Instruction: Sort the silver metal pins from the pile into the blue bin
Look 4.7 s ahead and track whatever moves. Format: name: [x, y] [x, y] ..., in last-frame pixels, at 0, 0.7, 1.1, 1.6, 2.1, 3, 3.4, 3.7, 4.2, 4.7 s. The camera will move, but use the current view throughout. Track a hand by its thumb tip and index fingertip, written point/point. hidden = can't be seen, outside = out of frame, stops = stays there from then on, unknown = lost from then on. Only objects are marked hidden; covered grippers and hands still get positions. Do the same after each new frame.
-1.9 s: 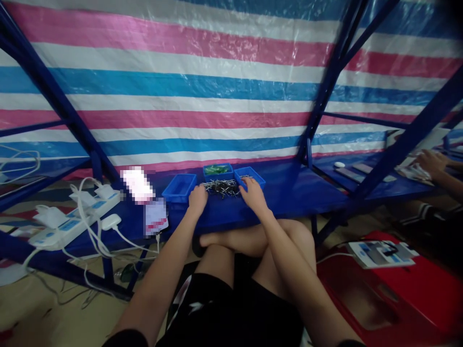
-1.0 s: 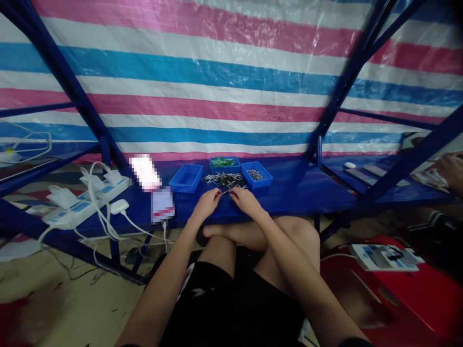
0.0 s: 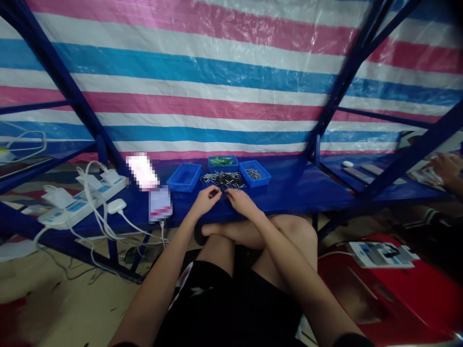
left hand: [222, 194]/[223, 194] [221, 195]/[220, 194] [222, 195]/[223, 194] [221, 193]/[221, 193] [223, 195]/[223, 194] [219, 190]/[220, 195] [217, 189]/[219, 192] [210, 189]/[212, 188] [206, 186]/[205, 186] [215, 192]/[217, 192]
right hand: [228, 196]/[224, 194] [227, 196]/[224, 193] [228, 193]/[225, 188] [225, 197]/[223, 196] [226, 194]/[224, 195] [228, 192]/[227, 191] [228, 189]/[226, 192] [225, 196]/[225, 182] [223, 203]/[221, 198] [228, 194]/[227, 186]

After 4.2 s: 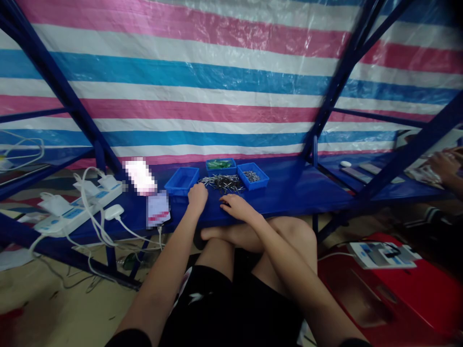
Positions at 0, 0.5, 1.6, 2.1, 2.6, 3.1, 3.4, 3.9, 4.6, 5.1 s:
left hand: [204, 188]/[204, 189] [213, 195]/[215, 194] [219, 196]/[218, 196] [221, 198]/[219, 197] [218, 195]/[218, 194] [222, 199]/[221, 198] stops
right hand: [222, 206]/[219, 201] [227, 196]/[225, 188] [224, 196]/[221, 192] [227, 195]/[225, 195] [224, 199]/[223, 199] [223, 197]/[223, 198] [226, 195]/[222, 189] [226, 194]/[223, 194] [224, 196]/[222, 196] [224, 196]/[220, 193]

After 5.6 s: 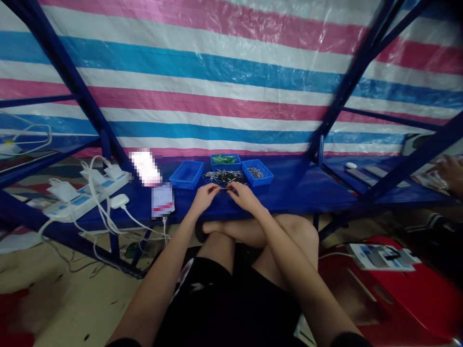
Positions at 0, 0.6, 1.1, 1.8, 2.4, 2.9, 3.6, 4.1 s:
left hand: [220, 189]/[221, 190] [213, 187]/[213, 184] [212, 179]/[210, 180] [223, 193]/[225, 194] stops
right hand: [229, 193]/[226, 190] [233, 190]/[234, 177] [228, 198]/[227, 193] [231, 192]/[228, 190] [228, 194]/[227, 194] [229, 191]/[227, 192] [231, 190]/[228, 190] [229, 189]/[227, 186]

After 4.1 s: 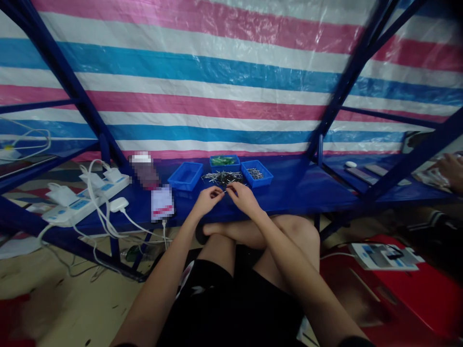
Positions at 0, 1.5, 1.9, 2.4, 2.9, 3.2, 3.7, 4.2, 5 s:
silver metal pin: [225, 192] [225, 193] [226, 193] [225, 192] [233, 184] hidden hidden hidden hidden
left hand: [225, 194]/[224, 194] [226, 195]/[224, 195] [225, 194]/[225, 193] [223, 193]/[224, 192] [215, 187]/[217, 185] [213, 189]/[215, 187] [208, 187]/[210, 185] stops
right hand: [229, 190]/[227, 188] [229, 192]/[226, 191] [229, 192]/[225, 184] [229, 192]/[228, 192] [233, 184]/[232, 184] [233, 189]/[234, 181] [249, 170]/[245, 168] [243, 173]/[242, 175] [257, 167]/[258, 166]

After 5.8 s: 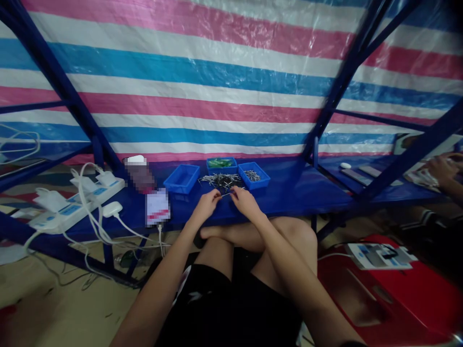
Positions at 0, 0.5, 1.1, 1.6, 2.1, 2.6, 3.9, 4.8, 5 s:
left hand: [222, 196]/[223, 196] [222, 197]/[224, 196] [222, 195]/[223, 194] [223, 196]/[224, 196] [224, 196]/[224, 196] [223, 196]/[222, 196] [218, 191]/[218, 196] [203, 183]/[200, 183] [202, 183]/[202, 182]
right hand: [232, 194]/[230, 190] [230, 195]/[230, 195] [226, 199]/[226, 200] [226, 196]/[225, 197] [227, 192]/[226, 194] [227, 192]/[225, 192] [227, 196]/[224, 193] [230, 194]/[227, 189] [229, 198]/[226, 194]

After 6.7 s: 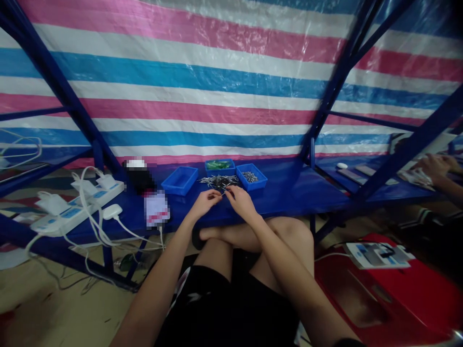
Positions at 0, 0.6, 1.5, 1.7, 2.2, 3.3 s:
left hand: [222, 198]/[222, 197] [216, 190]/[215, 191] [221, 196]/[219, 196] [221, 196]/[220, 195] [220, 194]/[220, 194] [218, 193]/[216, 193]
right hand: [226, 192]/[225, 189] [222, 198]/[222, 199] [223, 200]/[222, 201] [226, 194]/[223, 190] [223, 199]/[223, 200] [225, 194]/[223, 197]

